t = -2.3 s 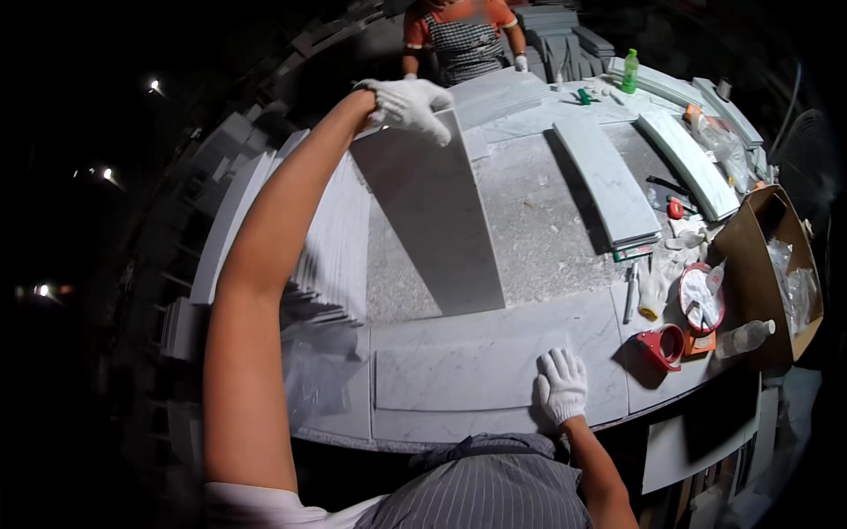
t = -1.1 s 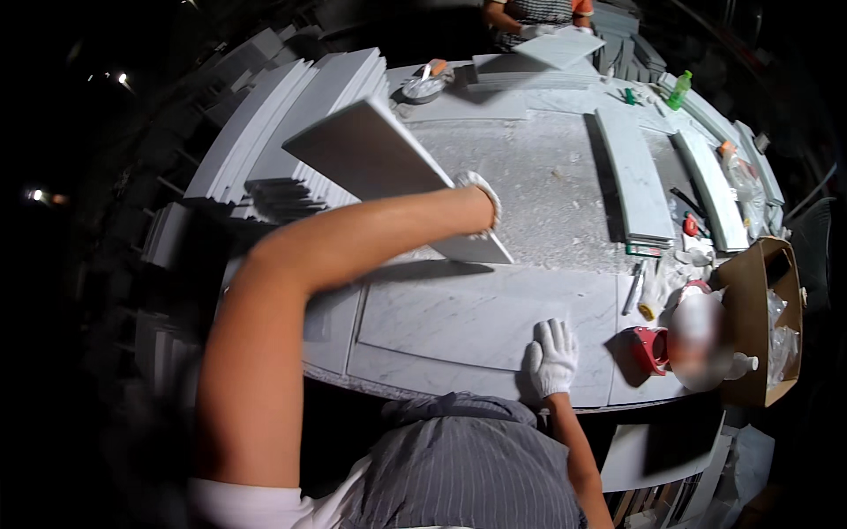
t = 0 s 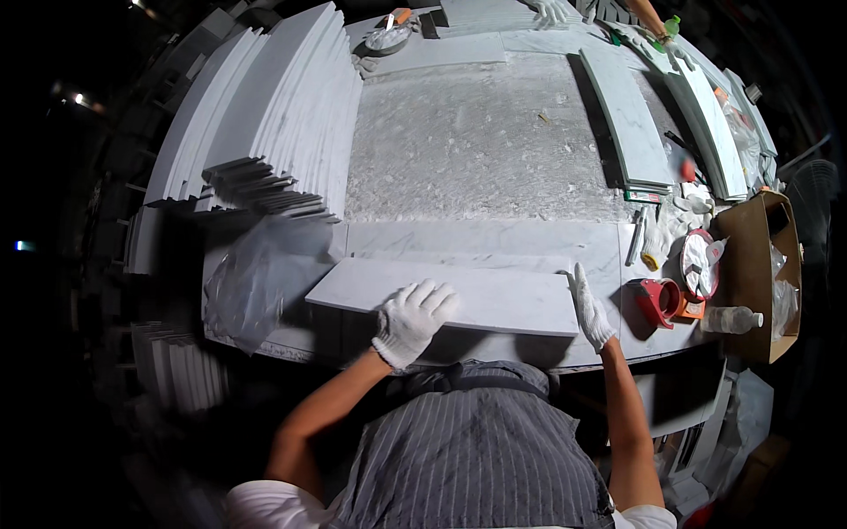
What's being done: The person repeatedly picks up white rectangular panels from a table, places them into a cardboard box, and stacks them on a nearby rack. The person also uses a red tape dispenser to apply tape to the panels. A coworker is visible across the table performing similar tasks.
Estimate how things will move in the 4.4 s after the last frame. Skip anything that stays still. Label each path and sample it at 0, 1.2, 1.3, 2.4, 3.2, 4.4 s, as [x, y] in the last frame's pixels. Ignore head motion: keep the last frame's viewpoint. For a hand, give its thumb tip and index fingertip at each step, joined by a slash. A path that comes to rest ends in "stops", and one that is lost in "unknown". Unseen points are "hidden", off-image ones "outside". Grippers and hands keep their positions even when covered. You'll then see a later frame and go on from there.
white marble panel: [447, 294] [450, 295] [450, 295] [456, 284] [455, 286] [514, 284]
left hand: [442, 312]/[451, 299] [468, 347]/[475, 307] [468, 348]/[475, 307] [366, 287]/[343, 280] [369, 294]/[351, 285] [615, 201]/[606, 198]
right hand: [579, 286]/[579, 265] [562, 299]/[574, 269] [562, 299]/[574, 269] [554, 296]/[570, 289] [560, 296]/[570, 290] [646, 168]/[662, 165]

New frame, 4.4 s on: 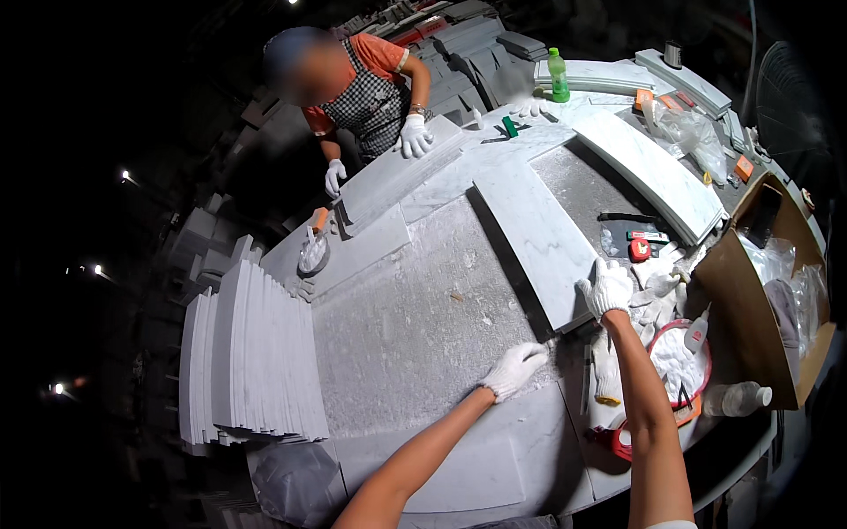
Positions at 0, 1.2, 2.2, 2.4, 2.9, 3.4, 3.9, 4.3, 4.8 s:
white marble panel: [536, 241] [485, 415] [428, 484] [427, 480] [435, 472] stops
left hand: [546, 359]/[543, 351] [411, 480]/[409, 470] [353, 488]/[354, 480] [359, 481]/[346, 470] [364, 476]/[350, 467] [364, 479]/[352, 471] [361, 483]/[352, 474] [361, 487]/[353, 479] [362, 485]/[357, 479]
right hand: [584, 283]/[602, 266] [578, 329]/[562, 332] [496, 499]/[494, 501] [495, 492]/[492, 493] [542, 470]/[551, 460] [522, 469]/[548, 445] [516, 477]/[540, 452] [516, 479]/[538, 455] [511, 475]/[526, 459]

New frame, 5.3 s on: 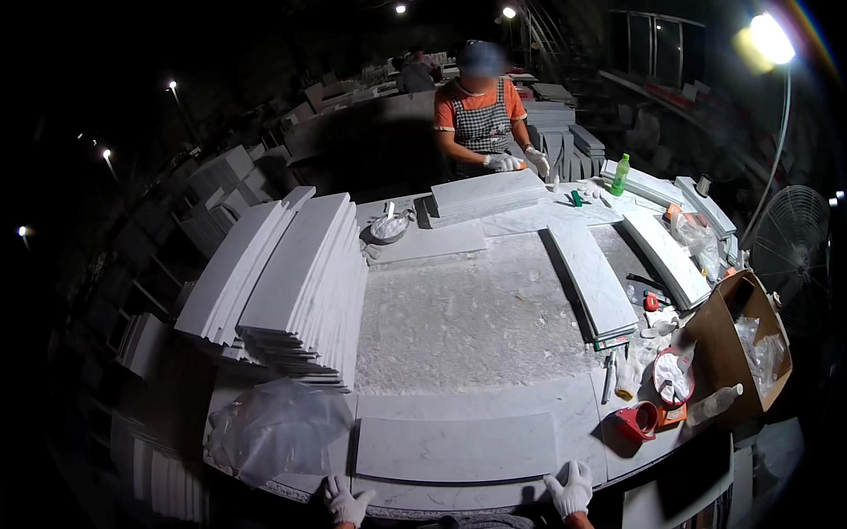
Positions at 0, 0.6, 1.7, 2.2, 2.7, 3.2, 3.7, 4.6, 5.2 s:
clear plastic sheet: hidden hidden [450, 498] [448, 491] [452, 423] [460, 417] [454, 420] stops
left hand: [371, 490]/[340, 474] [367, 489]/[363, 490] [358, 481]/[358, 483] [361, 461]/[376, 472] [436, 458]/[436, 440] [432, 446]/[430, 425] [415, 438]/[411, 418] [361, 342]/[357, 324] [286, 276]/[263, 274]
right hand: [546, 480]/[570, 463] [520, 490]/[542, 479] [527, 505]/[525, 509] [538, 465]/[524, 468] [563, 389]/[558, 383] [526, 424]/[542, 407] [539, 401]/[543, 402] [542, 397]/[550, 401] [541, 402]/[548, 407]

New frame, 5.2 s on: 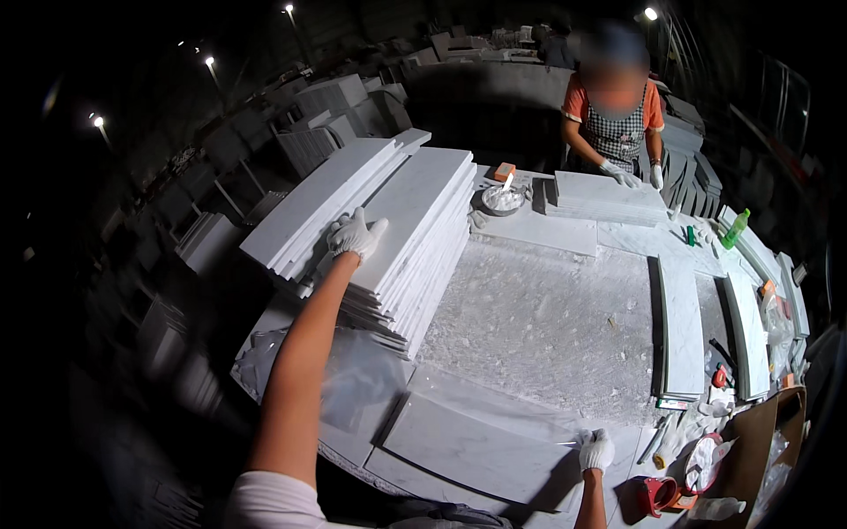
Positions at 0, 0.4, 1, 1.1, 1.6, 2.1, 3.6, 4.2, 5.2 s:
white marble panel: [400, 214] [403, 217] [396, 205] [381, 215] [511, 462] [498, 468] [483, 454] stops
left hand: [385, 224]/[358, 214] [447, 221]/[417, 198] [392, 172]/[385, 168] [382, 181]/[372, 178] [465, 451]/[476, 432] [482, 451]/[487, 451] [450, 481]/[475, 466] [422, 437]/[408, 412] [406, 422]/[392, 408]
right hand: [586, 435]/[590, 443] [590, 439]/[592, 443] [588, 436]/[591, 443] [586, 435]/[589, 441] [587, 431]/[591, 434] [582, 431]/[584, 437] [589, 430]/[592, 439] [605, 447]/[616, 438] [573, 476]/[589, 471]

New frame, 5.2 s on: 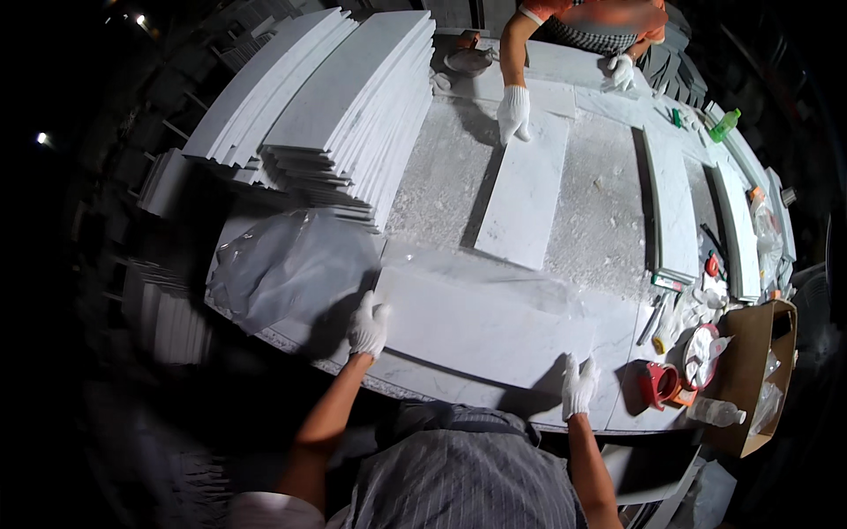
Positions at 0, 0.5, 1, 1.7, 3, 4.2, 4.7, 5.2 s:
white marble panel: [525, 192] [525, 192] [541, 174] [559, 163] [479, 338] stops
clear plastic sheet: [490, 282] [490, 282] [490, 282] [490, 282] [490, 282] [490, 282] [490, 277] [487, 327]
left hand: [385, 307]/[368, 293] [464, 292]/[456, 268] [494, 249]/[475, 233] [520, 207]/[519, 218] [390, 285]/[379, 267] [388, 290]/[373, 279] [401, 288]/[373, 269] [410, 288]/[412, 281]
right hand: [570, 357]/[587, 352] [585, 312]/[602, 299] [531, 266]/[542, 265] [578, 237]/[564, 240] [536, 376]/[526, 375] [569, 363]/[595, 356] [593, 282]/[591, 276] [590, 370]/[591, 367]

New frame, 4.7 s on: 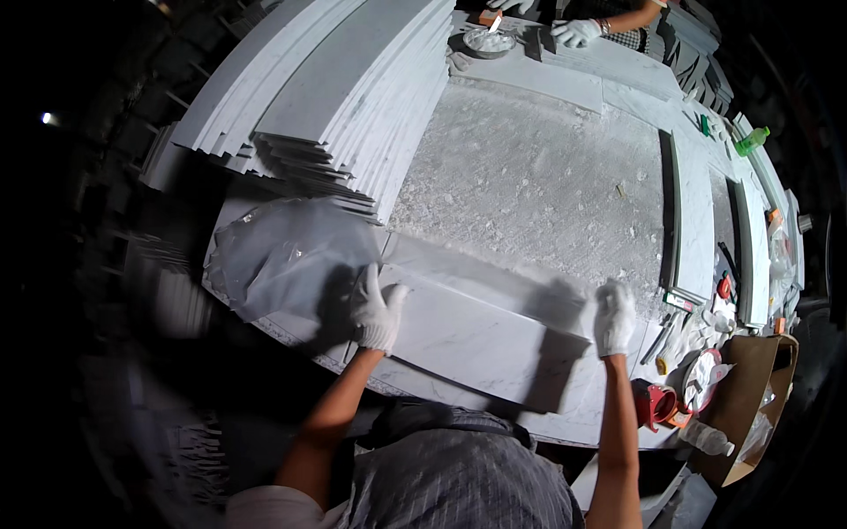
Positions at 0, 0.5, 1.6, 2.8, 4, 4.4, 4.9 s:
white marble panel: [331, 63] [331, 63] [331, 63] [331, 63] [369, 53] [355, 60] [314, 38]
clear plastic sheet: [496, 280] [490, 339] stops
left hand: [401, 287]/[372, 266] [410, 293]/[413, 286] [542, 418]/[552, 400] [411, 228]/[399, 196] [353, 71]/[319, 74] [393, 68]/[362, 41] [314, 14]/[307, 18]
right hand: [604, 296]/[603, 290] [591, 391]/[592, 390] [551, 365]/[568, 337] [554, 385]/[578, 362] [556, 385]/[577, 364] [554, 386]/[575, 364] [553, 382]/[569, 362]

